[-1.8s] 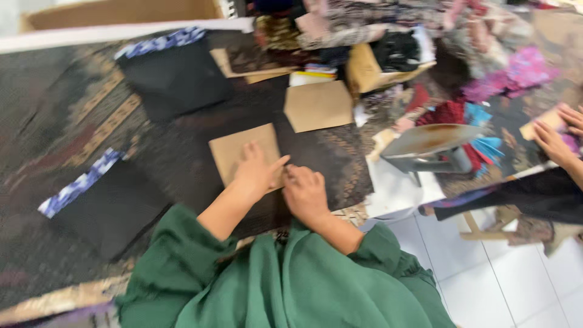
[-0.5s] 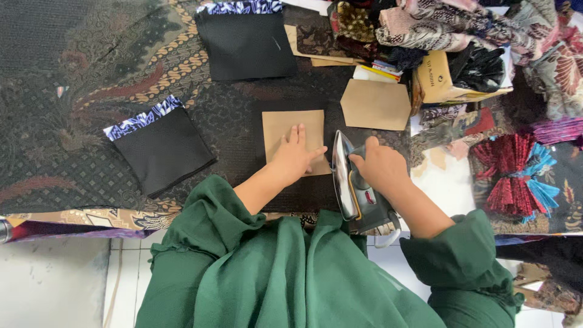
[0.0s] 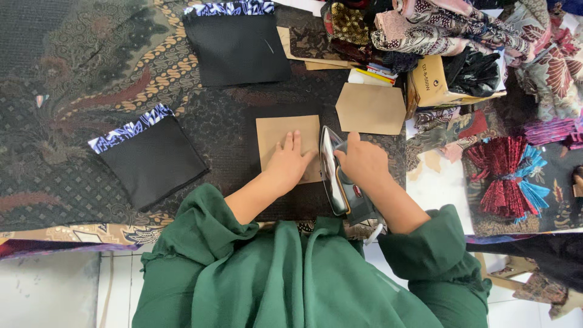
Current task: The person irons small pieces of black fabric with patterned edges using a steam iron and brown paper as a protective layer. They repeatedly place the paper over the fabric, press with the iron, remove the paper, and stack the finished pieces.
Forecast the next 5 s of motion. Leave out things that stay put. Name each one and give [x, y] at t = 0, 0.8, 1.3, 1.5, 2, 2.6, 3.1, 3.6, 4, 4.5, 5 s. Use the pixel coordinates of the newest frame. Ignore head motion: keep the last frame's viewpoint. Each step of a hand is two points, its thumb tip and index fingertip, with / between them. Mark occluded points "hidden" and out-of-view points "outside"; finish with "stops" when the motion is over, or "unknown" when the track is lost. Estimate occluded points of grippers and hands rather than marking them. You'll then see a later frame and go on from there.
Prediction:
steam iron: [344, 178] [342, 168] [333, 150] [336, 160] [339, 163] [339, 163] [338, 164] [335, 160] [339, 168] [340, 176] [340, 158]
left hand: [299, 170]/[313, 148] [300, 172]/[302, 142] [298, 172]/[303, 138] [301, 175]/[303, 142] [313, 107]/[306, 96] [315, 102]/[306, 93] [316, 102]/[306, 95] [314, 103]/[310, 97] [317, 107]/[313, 102] [314, 121]/[314, 120] [309, 138]/[310, 131]
right hand: [336, 153]/[354, 143] [330, 141]/[346, 132] [321, 120]/[337, 109] [324, 130]/[340, 119] [330, 135]/[345, 124] [332, 135]/[341, 127] [330, 135]/[341, 126] [323, 131]/[337, 120] [326, 139]/[342, 125] [328, 149]/[345, 138] [332, 128]/[350, 120]

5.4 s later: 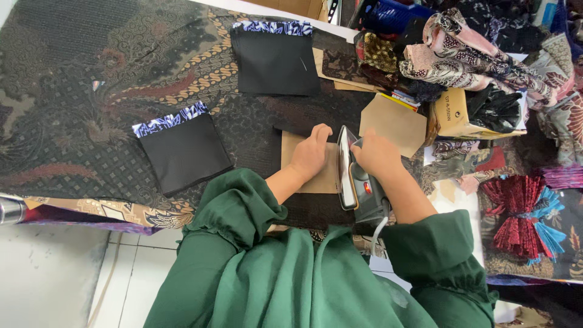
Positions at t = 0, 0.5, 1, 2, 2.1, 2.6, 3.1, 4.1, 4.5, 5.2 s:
steam iron: [360, 175] [352, 168] [339, 154] [325, 148] [325, 147] [332, 148] [336, 153] [304, 120] [311, 119] [311, 119]
left hand: [323, 145]/[328, 133] [302, 139]/[307, 126] [286, 149]/[291, 135] [274, 152]/[271, 155] [275, 148]/[272, 152] [276, 135]/[270, 137] [283, 134]/[281, 132] [294, 177]/[292, 162] [287, 184]/[283, 177] [297, 207]/[294, 183]
right hand: [352, 149]/[368, 140] [342, 141]/[357, 131] [325, 137]/[335, 122] [295, 130]/[310, 126] [295, 129]/[309, 126] [302, 129]/[316, 127] [306, 137]/[321, 135] [274, 122]/[285, 113] [343, 188]/[347, 171] [345, 205]/[344, 185]

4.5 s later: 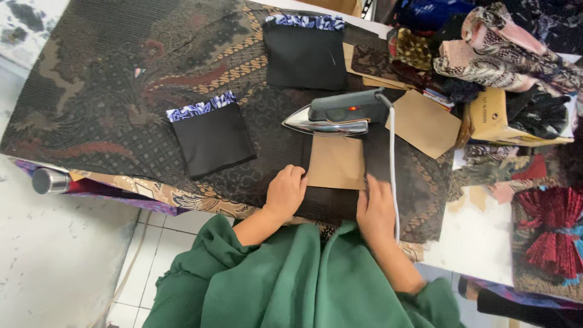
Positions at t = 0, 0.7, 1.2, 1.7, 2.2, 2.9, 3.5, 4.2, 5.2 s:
steam iron: [335, 115] [335, 115] [335, 115] [314, 124] [302, 141] [317, 134] [324, 135] [532, 208] [518, 209]
brown paper with cut corners: [424, 124] [424, 124] [424, 124] [424, 124] [424, 124] [424, 124] [424, 124] [424, 124] [318, 120]
left hand: [306, 180]/[302, 173] [314, 203]/[313, 179] [320, 206]/[357, 179] [328, 211]/[353, 184] [329, 209]/[339, 195] [302, 213]/[297, 202] [302, 201]/[302, 186] stops
right hand: [362, 188]/[368, 170] [363, 206]/[363, 185] [357, 211]/[353, 195] [287, 122]/[302, 115] [293, 166]/[298, 153] [305, 154]/[310, 146] [312, 151]/[319, 143] outside/[576, 223] [317, 143]/[299, 128]

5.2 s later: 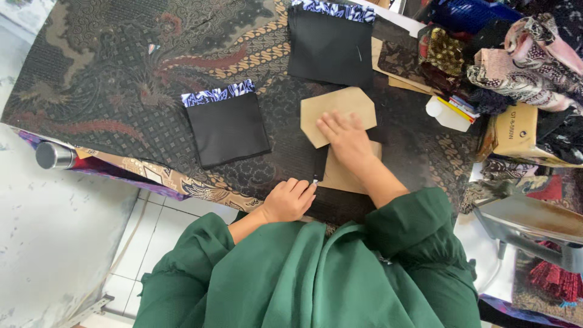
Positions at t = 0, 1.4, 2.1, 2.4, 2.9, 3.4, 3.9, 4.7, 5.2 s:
square brown paper: [351, 168] [351, 168] [346, 156] [341, 202] [414, 119] stops
brown paper with cut corners: [338, 116] [369, 177] [444, 150] stops
black fabric piece with patterned edge: [347, 165] [349, 164] [346, 155] [347, 158] [347, 163] [343, 163] [330, 151] [233, 117] [222, 116]
left hand: [313, 198]/[314, 185] [309, 198]/[311, 186] [330, 143]/[334, 118] [329, 145]/[332, 119] [301, 181]/[306, 170] [306, 186]/[307, 183] [298, 176]/[305, 168] [193, 101]/[172, 81] [193, 139]/[173, 119]
right hand: [334, 139]/[317, 122] [365, 203]/[357, 183] [347, 189]/[344, 171] [345, 234]/[342, 223] [389, 204]/[384, 190] [368, 203]/[365, 190] [366, 180]/[365, 176] [252, 84]/[248, 69] [262, 146]/[257, 139]

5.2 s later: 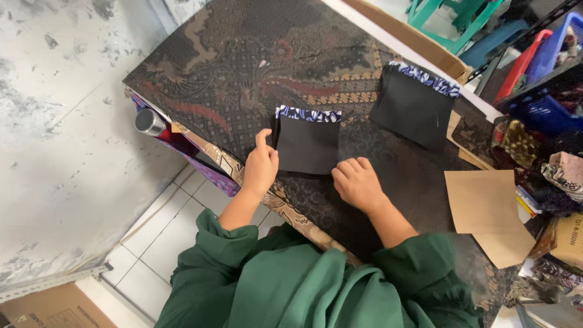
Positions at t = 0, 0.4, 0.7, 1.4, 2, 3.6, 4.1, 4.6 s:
left hand: [276, 151]/[268, 130] [278, 125]/[270, 116] [283, 116]/[278, 110] [278, 119]/[277, 106] [296, 149]/[284, 118] unknown
right hand: [334, 178]/[333, 172] [342, 135]/[347, 129] [335, 121]/[339, 118] [337, 123]/[345, 115] [381, 180]/[393, 160] [457, 281]/[488, 281] outside outside

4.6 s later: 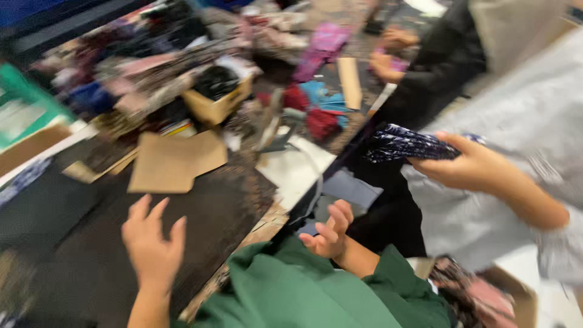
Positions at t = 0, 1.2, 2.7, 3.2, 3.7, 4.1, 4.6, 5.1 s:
thick stack of black fabric pieces: [414, 169] [226, 220] [179, 224] [184, 251] [109, 231] [64, 219] [132, 227] [132, 227]
stack of black fabric pieces with patterned edges: [46, 205] [46, 205] [46, 205] [46, 205] [46, 205] [46, 205] [46, 205] [67, 204]
left hand: [181, 222]/[163, 204] [206, 237]/[204, 222] [147, 245]/[161, 236] [152, 270]/[151, 266] [95, 222]/[88, 208] [44, 213]/[57, 192] [73, 187]/[63, 181] [47, 204]/[22, 198]
right hand: [303, 237]/[319, 224] [268, 155]/[236, 181] [332, 122]/[340, 108] [237, 202]/[229, 193] [228, 213]/[220, 203] stops

